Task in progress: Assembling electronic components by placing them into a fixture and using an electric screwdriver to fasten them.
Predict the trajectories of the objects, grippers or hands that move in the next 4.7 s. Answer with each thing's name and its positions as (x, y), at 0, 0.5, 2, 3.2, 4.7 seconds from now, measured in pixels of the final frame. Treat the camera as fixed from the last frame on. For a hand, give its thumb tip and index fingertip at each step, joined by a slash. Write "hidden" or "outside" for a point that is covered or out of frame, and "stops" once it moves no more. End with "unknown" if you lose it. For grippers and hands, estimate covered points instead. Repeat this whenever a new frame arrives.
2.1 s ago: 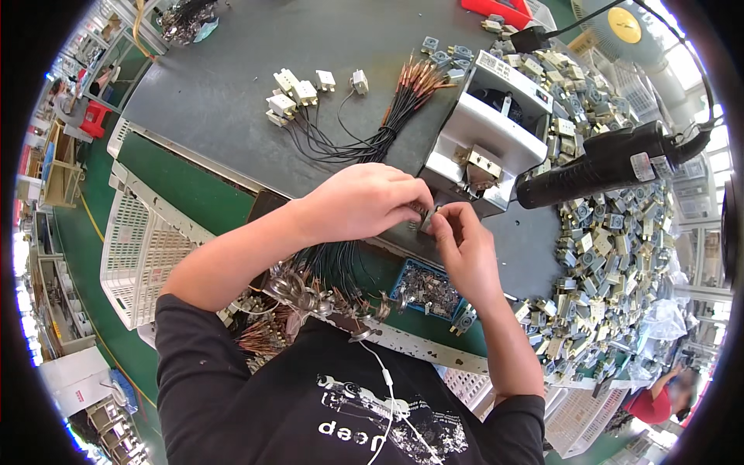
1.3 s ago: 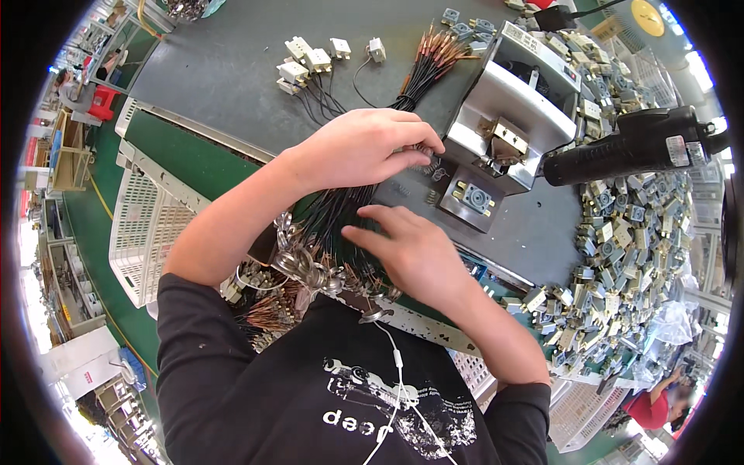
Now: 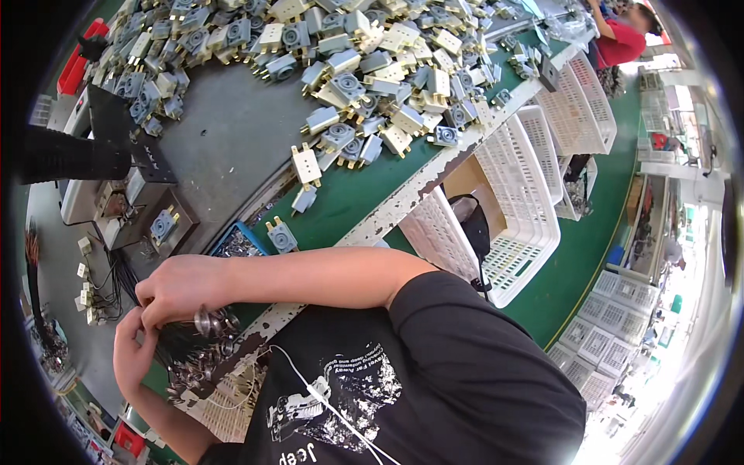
round metal capsule with black wire: (205, 321) (178, 334) (238, 249) (192, 212) (174, 231)
left hand: (151, 328)/(149, 321) (149, 333)/(147, 328) (166, 237)/(157, 232) (169, 280)/(162, 268) (173, 275)/(162, 271)
right hand: (165, 328)/(158, 323) (155, 342)/(147, 333) (231, 254)/(200, 250) (211, 221)/(190, 194) (185, 237)/(168, 224)

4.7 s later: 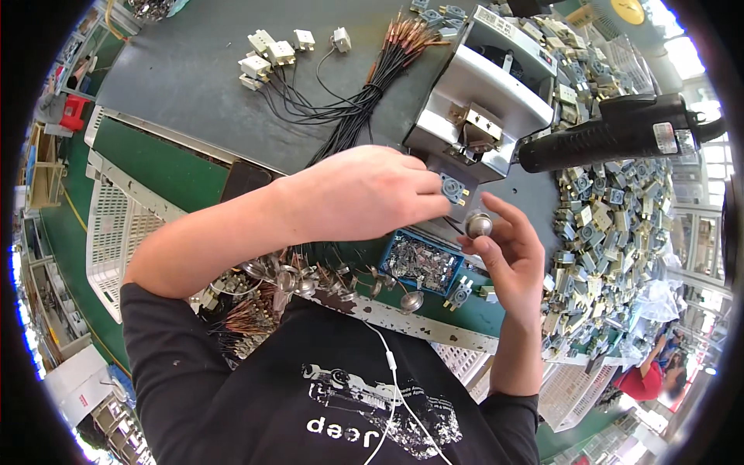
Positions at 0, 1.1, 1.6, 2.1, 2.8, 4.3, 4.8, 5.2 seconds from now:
black electric screwdriver: (608, 136) (608, 136) (612, 131) (613, 175) (590, 108) (603, 137) (592, 122) (603, 181)
round metal capsule with black wire: (478, 226) (463, 190) (449, 189) stops
left hand: (420, 223)/(420, 208) (444, 209)/(463, 183) (433, 199)/(450, 182) stops
right hand: (473, 237)/(468, 206) (506, 223)/(529, 187) (607, 117)/(649, 96) (649, 129)/(653, 100) (556, 61)/(650, 52) (584, 83)/(666, 92) (562, 67)/(635, 75) (583, 137)/(670, 131)

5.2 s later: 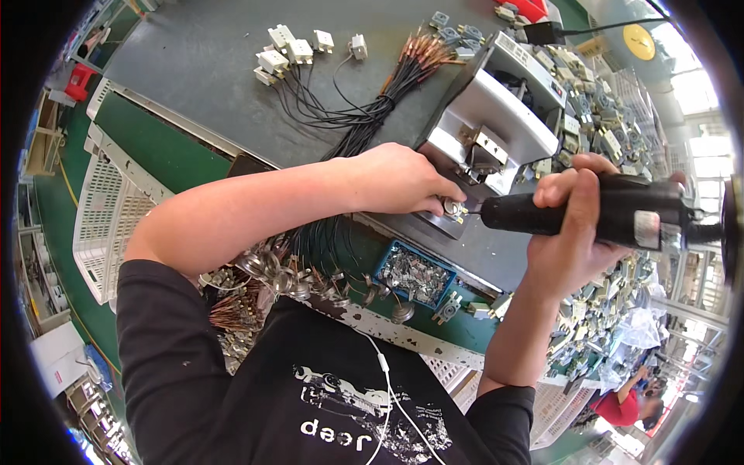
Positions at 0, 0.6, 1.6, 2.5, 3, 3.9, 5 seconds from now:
black electric screwdriver: (599, 212) (577, 209) (588, 254) (606, 185) (602, 167) (617, 235) (547, 175)
left hand: (436, 216)/(454, 200) (436, 215)/(452, 200) (427, 237)/(438, 232) (412, 273)/(422, 274) (421, 273)/(433, 277) (430, 215)/(432, 206) (429, 213)/(425, 191)
right hand: (587, 171)/(666, 170) (551, 169)/(645, 172) (583, 184)/(628, 155) (602, 140)/(680, 171) (591, 116)/(669, 141) (604, 185)/(688, 186) (486, 144)/(591, 108)

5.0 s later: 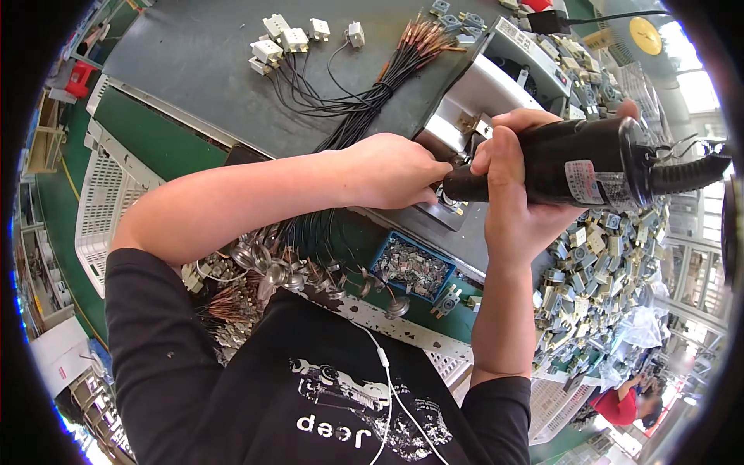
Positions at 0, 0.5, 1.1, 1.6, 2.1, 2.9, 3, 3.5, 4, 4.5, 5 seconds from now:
black electric screwdriver: (552, 166) (613, 223) (615, 154) stops
grey and cream switch housing: (449, 203) (447, 200) (436, 92) (322, 29) stops
round metal capsule with black wire: (448, 198) (450, 198) (437, 94) hidden hidden hidden hidden hidden hidden hidden hidden
grey and cream switch housing: hidden hidden hidden (567, 213) (459, 223) (451, 197) stops
round metal capsule with black wire: hidden hidden hidden hidden hidden hidden hidden (378, 296) (411, 294) (401, 296) (391, 297)
left hand: (429, 203)/(425, 180) (429, 206)/(440, 184) (402, 123)/(420, 102) (416, 82)/(421, 74) (418, 76)/(414, 64) (317, 199)/(320, 204) (309, 195)/(311, 200) (303, 207)/(302, 210) (317, 236)/(352, 236) (312, 248)/(339, 248) (316, 258)/(346, 253)
right hand: (487, 132)/(599, 98) (574, 161)/(677, 150) (593, 222)/(600, 201) (562, 224)/(574, 196) (469, 244)/(473, 213) (385, 250)/(379, 233) (341, 259)/(339, 244) (377, 225)/(374, 228) (403, 252)/(399, 213) (408, 254)/(404, 225) (397, 251)/(390, 224)

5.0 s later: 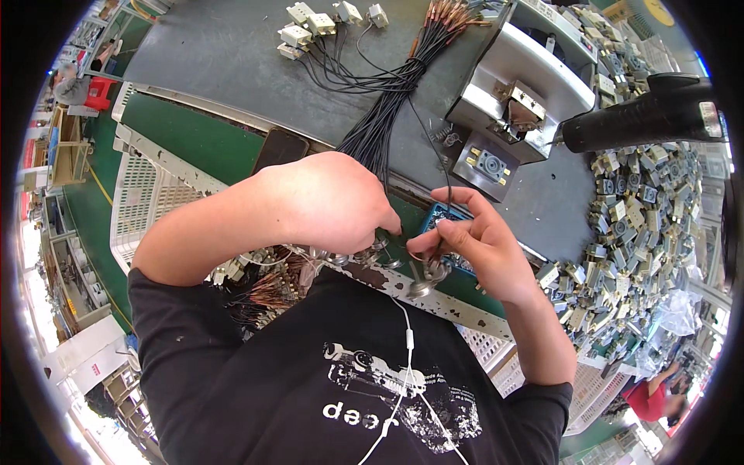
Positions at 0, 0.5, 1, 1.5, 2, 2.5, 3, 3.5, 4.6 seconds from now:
round metal capsule with black wire: (436, 270) (421, 278) (493, 266) hidden hidden hidden (527, 225) (506, 194) (529, 170)
left hand: (359, 232)/(388, 228) (355, 235)/(381, 230) (359, 223)/(388, 214) (484, 168)/(490, 158) (476, 167)/(489, 160) (432, 187)/(455, 190) (472, 197)/(474, 183) (468, 177)/(457, 163) (463, 173)/(463, 160)
right hand: (441, 221)/(431, 196) (443, 230)/(439, 203) (482, 208)/(466, 164) (463, 250)/(464, 200) (456, 261)/(458, 213) (492, 246)/(479, 212) (512, 230)/(521, 201) (512, 201)/(496, 160) (559, 174)/(541, 148)

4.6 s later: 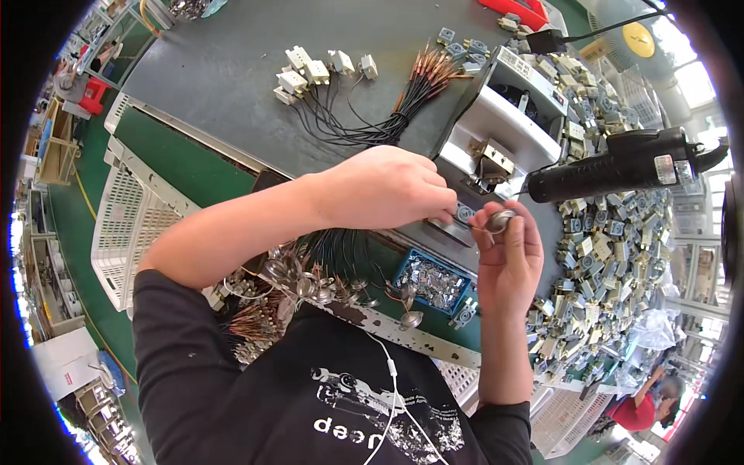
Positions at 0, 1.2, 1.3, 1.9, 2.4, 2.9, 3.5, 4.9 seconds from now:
black electric screwdriver: (614, 170) (614, 170) (614, 170) (625, 224) (605, 173) (586, 137) (586, 211) (567, 211)
round metal capsule with black wire: (499, 221) (473, 217) (466, 215) stops
left hand: (439, 224)/(439, 212) (454, 231)/(476, 209) (460, 225)/(475, 204) (447, 223)/(460, 207) (448, 224)/(463, 209) (448, 223)/(462, 212) (447, 224)/(462, 208) (449, 222)/(455, 209)
right hand: (526, 222)/(510, 200) (572, 249)/(598, 217) (621, 255)/(663, 231) (640, 166)/(689, 134) (586, 132)/(667, 140) (548, 110)/(627, 85) (555, 176)/(641, 170) (528, 184)/(572, 160)

